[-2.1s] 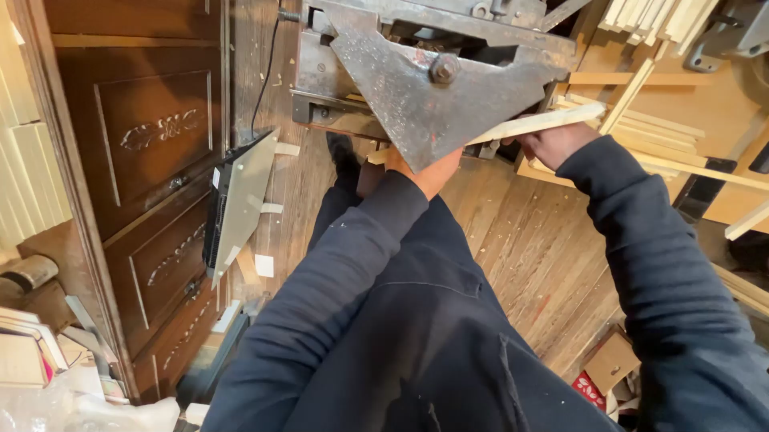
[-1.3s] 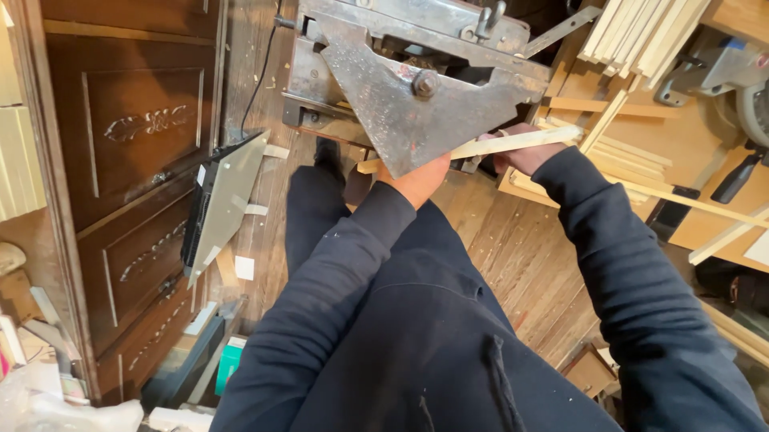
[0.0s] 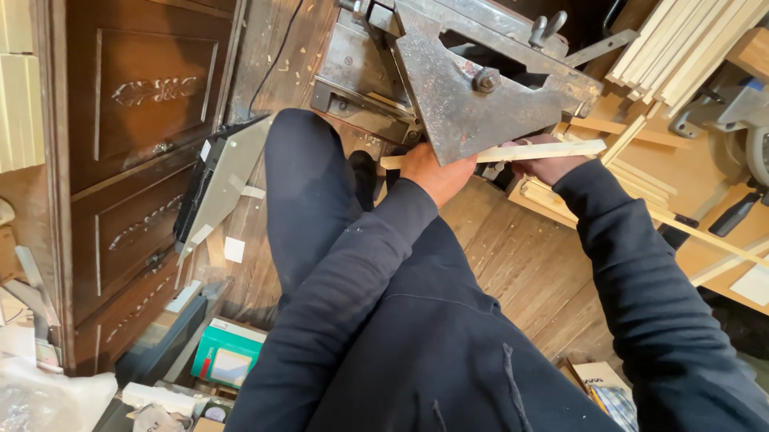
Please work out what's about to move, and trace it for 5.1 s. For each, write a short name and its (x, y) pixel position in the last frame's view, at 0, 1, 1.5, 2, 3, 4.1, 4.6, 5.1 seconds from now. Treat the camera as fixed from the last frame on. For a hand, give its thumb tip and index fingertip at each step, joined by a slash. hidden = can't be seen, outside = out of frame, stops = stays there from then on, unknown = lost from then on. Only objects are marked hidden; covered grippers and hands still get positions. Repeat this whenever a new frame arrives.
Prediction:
long thin wooden strip: (637, 206) (636, 212) (618, 196) (552, 245) (483, 268) (501, 294) (505, 287) (507, 263)
short wooden stick with mitred ends: (493, 155) (491, 154) (461, 216) (365, 200) (303, 138) (390, 119) (357, 174) (335, 174)
small flat wooden spacer: (387, 101) (387, 101) (387, 101) (387, 101) hidden (396, 94) (359, 135) (337, 133)
small wooden block: hidden hidden (539, 163) (477, 222) (398, 229) (419, 233) (412, 217) (404, 200)
left hand: (473, 147)/(473, 138) (463, 148)/(464, 138) (434, 192)/(451, 176) (347, 181)/(352, 152) (295, 180)/(285, 167) (371, 103)/(387, 98) (334, 146)/(356, 146) (327, 150)/(333, 140)
right hand: (507, 150)/(507, 162) (511, 157)/(506, 164) (515, 162)/(525, 163) (460, 209)/(478, 211) (379, 219)/(402, 221) (408, 220)/(423, 227) (410, 216)/(423, 220) (397, 196)/(409, 199)

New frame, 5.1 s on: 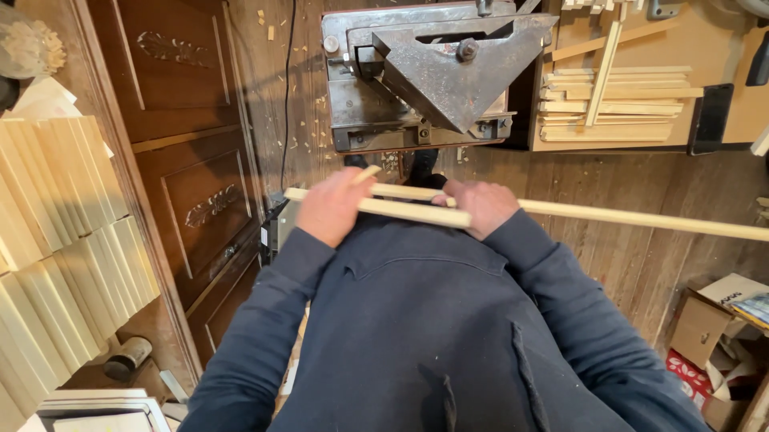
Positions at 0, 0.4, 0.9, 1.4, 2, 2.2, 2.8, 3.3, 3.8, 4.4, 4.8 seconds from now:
long thin wooden strip: (571, 211) (537, 117) (542, 105) (531, 107) (530, 106) (531, 115) (516, 110) (520, 120) (450, 131) (438, 133) (427, 136)
short wooden stick with mitred ends: (382, 208) (300, 123) (296, 101) (196, 93) (277, 142) (303, 149) (335, 123) (318, 129) (293, 132) (300, 125) (300, 126)
small flat wooden spacer: (367, 174) (275, 114) (277, 111) (207, 123) (253, 163) (279, 144) (323, 109) (306, 115) (187, 152) (238, 175) (233, 145)
small wooden block: (451, 202) (511, 134) hidden hidden hidden hidden hidden (371, 165) (371, 151) stops
left hand: (367, 191)/(368, 180) (280, 135)/(288, 120) (282, 127)/(290, 120) (219, 135)/(213, 123) (264, 179)/(262, 162) (290, 160)/(290, 146) (318, 129)/(328, 120) (302, 134)/(310, 126) (221, 165)/(218, 140) (238, 160)/(242, 147) (232, 141)/(216, 123)
right hand: (443, 201)/(453, 199) (504, 122)/(501, 114) (483, 124)/(470, 104) (477, 125)/(458, 98) (478, 135)/(470, 109) (466, 134)/(460, 98) (451, 127)/(455, 112) (362, 150)/(359, 117) (363, 143)/(352, 123) stops

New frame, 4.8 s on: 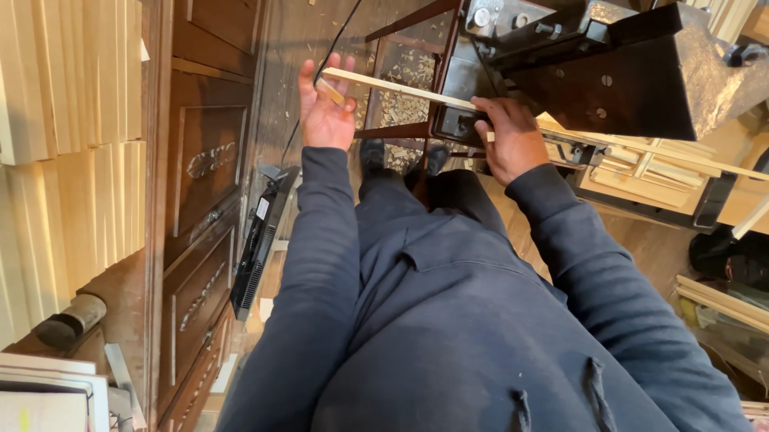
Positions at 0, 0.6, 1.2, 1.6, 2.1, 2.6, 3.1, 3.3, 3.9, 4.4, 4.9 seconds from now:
long thin wooden strip: (565, 133) (552, 134) (557, 136) (556, 132) (558, 129) (556, 111) (555, 109) (560, 107) (558, 106) (538, 107) (523, 111)
short wooden stick with mitred ends: (415, 92) (408, 96) (411, 99) (412, 95) (414, 94) (427, 85) (435, 83) (429, 81) (431, 80) (432, 85) (428, 89)
small flat wooden spacer: (332, 92) (342, 102) (340, 103) (342, 100) (338, 99) (267, 128) (476, 74) (484, 84) (486, 97) (501, 97) (500, 104)
small wooden block: (490, 137) (488, 138) (493, 138) (494, 139) (492, 138) (499, 132) (501, 134) (501, 134) (502, 136) (538, 157) (615, 190)
left hand: (322, 89)/(309, 65) (332, 83)/(325, 71) (334, 83)/(331, 75) (335, 80)/(331, 73) (331, 80)/(325, 69) (269, 130)/(259, 109) (473, 78)/(469, 57) (484, 81)/(478, 74) (480, 88)/(473, 88) (485, 100)/(480, 90) (479, 103)/(479, 94)
right hand: (479, 124)/(476, 101) (476, 127)/(472, 107) (479, 128)/(475, 109) (482, 127)/(476, 104) (483, 128)/(487, 97) (489, 122)/(497, 87) (493, 121)/(504, 93) (494, 122)/(505, 99) (494, 125)/(506, 99) (522, 141)/(534, 106) (609, 166)/(599, 168)

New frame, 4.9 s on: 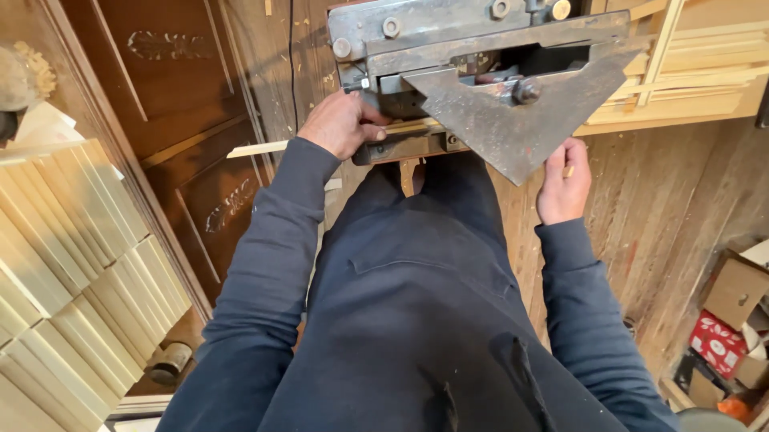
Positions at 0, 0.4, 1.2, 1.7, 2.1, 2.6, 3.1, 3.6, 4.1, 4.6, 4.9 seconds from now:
long thin wooden strip: (433, 122) (418, 126) (441, 129) (449, 134) (469, 148) (435, 153) (452, 152) (461, 150) (448, 131) (442, 127) (418, 126)
short wooden stick with mitred ends: (324, 140) (322, 141) (321, 145) (327, 149) (309, 151) (298, 149) (311, 144) (309, 149) (323, 146) (333, 143) (327, 141)
small flat wooden spacer: (406, 124) (401, 124) (391, 130) hidden hidden hidden hidden hidden hidden (404, 126) (406, 125)
small wooden block: (568, 172) (578, 165) (405, 177) (402, 178) (393, 176) (393, 177) (393, 179) (392, 179) (399, 175) (416, 197) hidden
left hand: (382, 133)/(383, 120) (384, 134)/(386, 118) (380, 140)/(384, 124) (363, 152)/(354, 142) (249, 162)/(246, 155) (232, 168)/(219, 148) (241, 145)/(235, 138) (224, 153)/(212, 145) (379, 128)/(381, 117) (387, 136)/(388, 124) (385, 138)/(387, 124)
right hand: (556, 147)/(550, 147) (567, 142)/(559, 141) (392, 169)/(397, 126) (391, 170)/(394, 131) (382, 173)/(381, 135) (380, 174)/(378, 138) (380, 178)/(378, 143) (380, 174)/(380, 137) (387, 168)/(395, 126) (407, 183)/(408, 139) (544, 159)/(543, 153)

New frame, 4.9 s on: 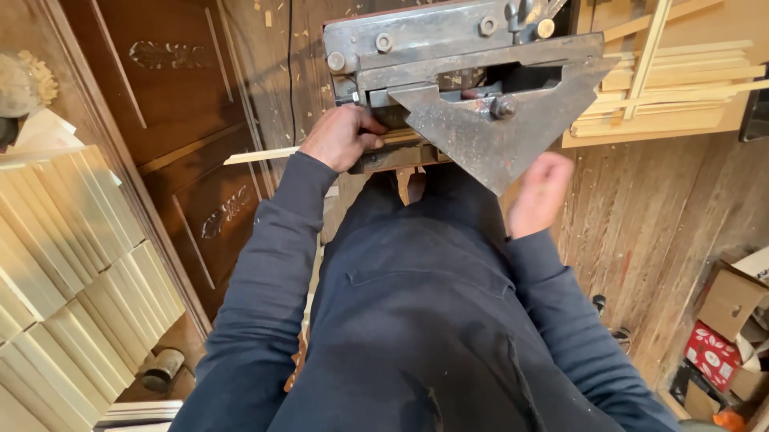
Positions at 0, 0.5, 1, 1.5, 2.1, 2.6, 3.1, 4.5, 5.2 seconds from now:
long thin wooden strip: (411, 133) (597, 111) (598, 111) (599, 107) (595, 108) (596, 108) (590, 108) (587, 107) (576, 113)
right hand: (536, 166)/(535, 160) (563, 112)/(553, 107) (567, 120)/(558, 118) (448, 169)/(436, 164) (475, 127)/(460, 105) (515, 151)/(520, 136) (568, 112)/(549, 103) (578, 139)/(573, 146) (499, 124)/(500, 111)

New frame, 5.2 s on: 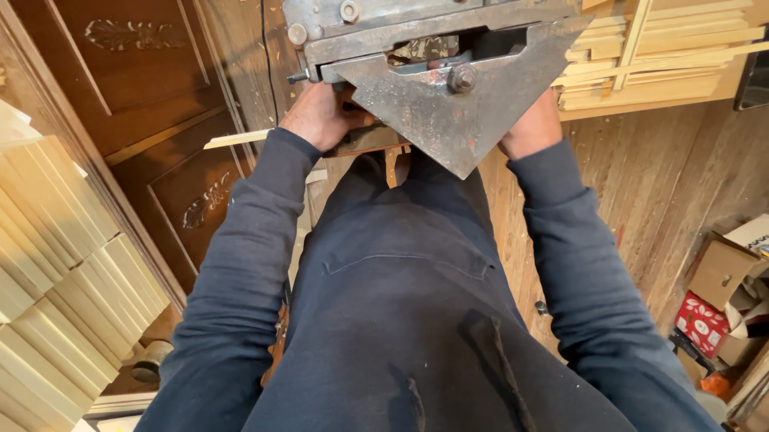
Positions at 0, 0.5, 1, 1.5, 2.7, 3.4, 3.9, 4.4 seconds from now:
left hand: (367, 120)/(362, 97) (367, 120)/(364, 87) (369, 119)/(363, 80) (363, 118)/(365, 86) (370, 119)/(366, 90) (377, 133)/(374, 119) (396, 149)/(372, 118) (379, 130)/(372, 121)
right hand: (489, 96)/(490, 82) (473, 103)/(474, 85) (479, 105)/(474, 86) (477, 107)/(475, 93) (471, 108)/(471, 89) (457, 119)/(466, 93) (447, 127)/(454, 94) (462, 125)/(471, 99)

